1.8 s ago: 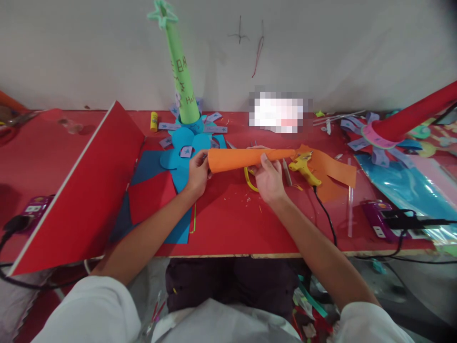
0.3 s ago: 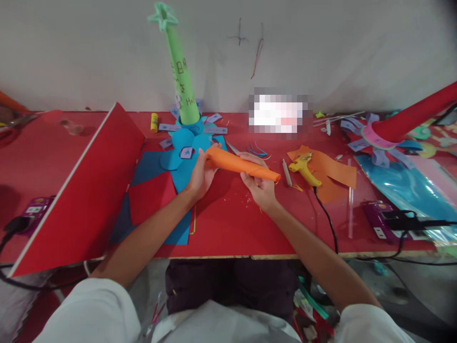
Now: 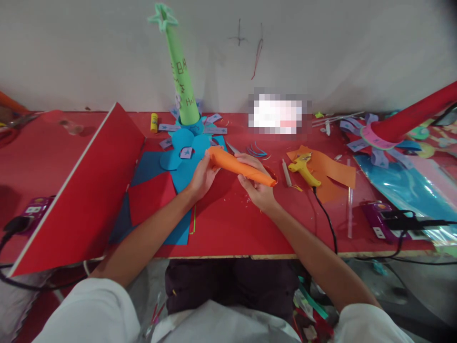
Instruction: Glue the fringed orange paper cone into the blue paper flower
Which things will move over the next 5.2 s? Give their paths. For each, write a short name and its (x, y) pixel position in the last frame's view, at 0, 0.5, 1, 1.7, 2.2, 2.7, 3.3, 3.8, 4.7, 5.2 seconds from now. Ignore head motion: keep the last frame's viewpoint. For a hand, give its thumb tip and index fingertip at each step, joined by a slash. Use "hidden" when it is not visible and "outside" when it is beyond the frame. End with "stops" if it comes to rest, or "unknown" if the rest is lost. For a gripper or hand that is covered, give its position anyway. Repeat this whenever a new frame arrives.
fringed orange paper cone: (237, 167) (231, 173) (234, 175) (238, 173) (236, 175) (237, 172) (233, 170) (247, 160) (243, 161) (233, 170)
left hand: (208, 147)/(221, 143) (212, 149)/(217, 152) (213, 150)/(218, 151) (221, 156)/(223, 150) (220, 156)/(220, 148) (219, 156)/(218, 149) (213, 153)/(211, 147) (210, 150)/(209, 151) (212, 151)/(214, 153) (201, 147)/(203, 162)
right hand: (239, 175)/(237, 162) (231, 185)/(226, 169) (230, 188)/(227, 169) (233, 181)/(231, 166) (231, 182)/(228, 169) (231, 182)/(231, 166) (232, 184)/(239, 155) (259, 156)/(255, 153) (257, 155)/(253, 153) (252, 158)/(240, 159)

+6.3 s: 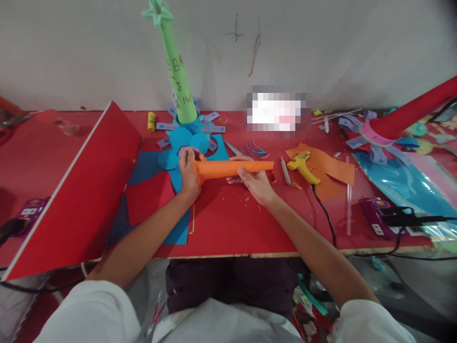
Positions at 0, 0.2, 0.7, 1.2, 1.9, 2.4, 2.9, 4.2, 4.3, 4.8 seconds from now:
fringed orange paper cone: (229, 169) (229, 168) (230, 165) (237, 163) (242, 162) (240, 165) (246, 159) (241, 163) stops
left hand: (191, 145)/(196, 155) (191, 145)/(202, 153) (199, 148)/(195, 153) (215, 155)/(210, 153) (214, 153)/(209, 158) (213, 150)/(211, 157) (208, 148)/(206, 155) (214, 151)/(219, 153) (214, 151)/(219, 151) (211, 148)/(222, 147)
right hand: (237, 168)/(230, 158) (236, 169)/(229, 158) (238, 170)/(232, 158) (244, 166)/(239, 152) (248, 162)/(244, 148) (239, 168)/(236, 157) (254, 157)/(248, 145) (243, 168)/(237, 158) stops

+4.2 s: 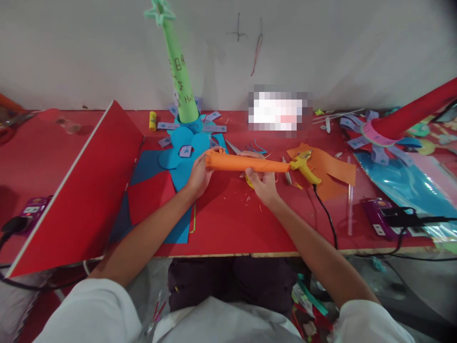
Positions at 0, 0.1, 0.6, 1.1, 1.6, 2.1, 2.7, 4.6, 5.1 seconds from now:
fringed orange paper cone: (243, 163) (243, 163) (243, 164) (243, 163) (243, 163) (242, 164) (244, 165) (228, 150) (224, 156)
left hand: (216, 151)/(220, 152) (215, 151)/(220, 151) (213, 147)/(224, 147) (210, 144)/(226, 146) (209, 144)/(223, 141) (209, 142)/(227, 141) (217, 151)/(230, 149) unknown
right hand: (245, 167)/(239, 158) (244, 168)/(237, 159) (244, 168)/(237, 156) (245, 165)/(238, 153) (244, 166)/(239, 147) (243, 167)/(235, 153) (240, 169)/(234, 154) (249, 157)/(247, 150) (238, 170)/(235, 153)

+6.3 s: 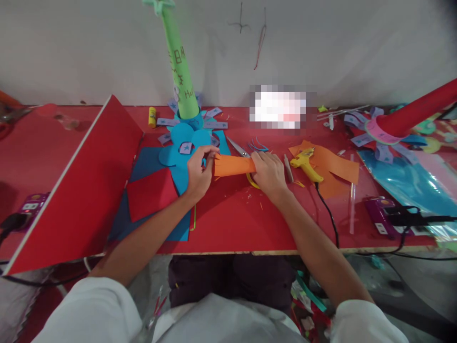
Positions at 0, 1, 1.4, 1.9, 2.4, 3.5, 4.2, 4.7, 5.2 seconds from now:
fringed orange paper cone: (244, 165) (243, 165) (243, 166) (243, 167) (243, 167) (242, 171) (246, 162) (245, 163) (280, 144)
left hand: (215, 151)/(219, 153) (217, 154)/(224, 144) (218, 155)/(223, 140) (231, 164)/(228, 145) (234, 169)/(229, 156) (246, 181)/(242, 161) (214, 156)/(216, 157) (220, 155)/(227, 146) (276, 136)/(294, 113)
right hand: (259, 165)/(251, 163) (257, 168)/(249, 162) (257, 167)/(249, 162) (256, 166)/(248, 159) (256, 166)/(248, 159) (252, 170)/(245, 164) (259, 163)/(252, 161) (252, 169)/(247, 164) (247, 157)/(252, 158)

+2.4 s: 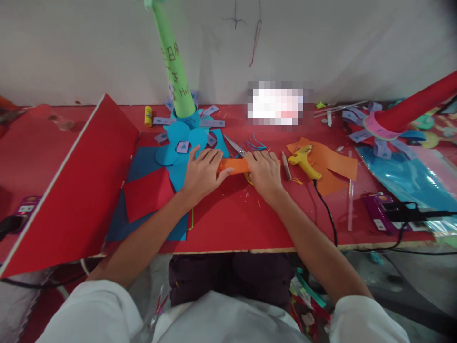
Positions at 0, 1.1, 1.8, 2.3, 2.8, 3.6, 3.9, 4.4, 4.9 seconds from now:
fringed orange paper cone: (240, 166) (240, 169) (243, 160) (242, 162) (276, 142) (270, 142) (242, 150) (250, 150) (263, 152)
left hand: (231, 167)/(226, 154) (243, 180)/(239, 160) (210, 155)/(212, 156) (216, 154)/(223, 145) (269, 133)/(288, 110) (237, 131)/(258, 115) (214, 63)/(235, 59) (249, 107)/(267, 88) (260, 136)/(290, 126)
right hand: (253, 164)/(245, 157) (249, 168)/(242, 163) (256, 161)/(249, 159) (249, 167)/(245, 162) (244, 155)/(248, 156) (240, 157)/(250, 165) (239, 163)/(244, 160) (242, 163)/(245, 161) (237, 159)/(242, 157)

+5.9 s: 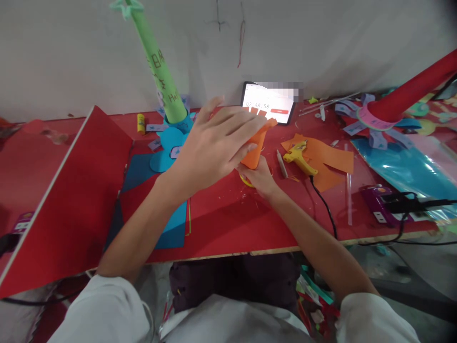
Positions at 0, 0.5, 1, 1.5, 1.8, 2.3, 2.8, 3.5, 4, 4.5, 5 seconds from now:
fringed orange paper cone: (254, 150) (257, 154) (249, 147) (246, 145) (246, 146) (243, 147) (246, 153) (243, 150) (240, 148) (240, 146) (245, 143)
left hand: (249, 143)/(273, 126) (253, 140)/(286, 123) (248, 146)/(238, 153) (241, 122)/(240, 143) (243, 136)/(238, 146) (242, 127)/(237, 142) (250, 142)/(239, 151) (247, 127)/(237, 151) (239, 139)/(232, 148) (241, 121)/(223, 149) (242, 130)/(232, 147)
right hand: (230, 163)/(241, 166) (233, 161)/(243, 164) (234, 161)/(240, 162) (235, 158)/(243, 149) (237, 158)/(244, 149) (233, 164)/(237, 152) (232, 164)/(239, 152) (234, 163)/(243, 145) (237, 166)/(239, 144) (238, 162)/(239, 150) (238, 158)/(244, 151)

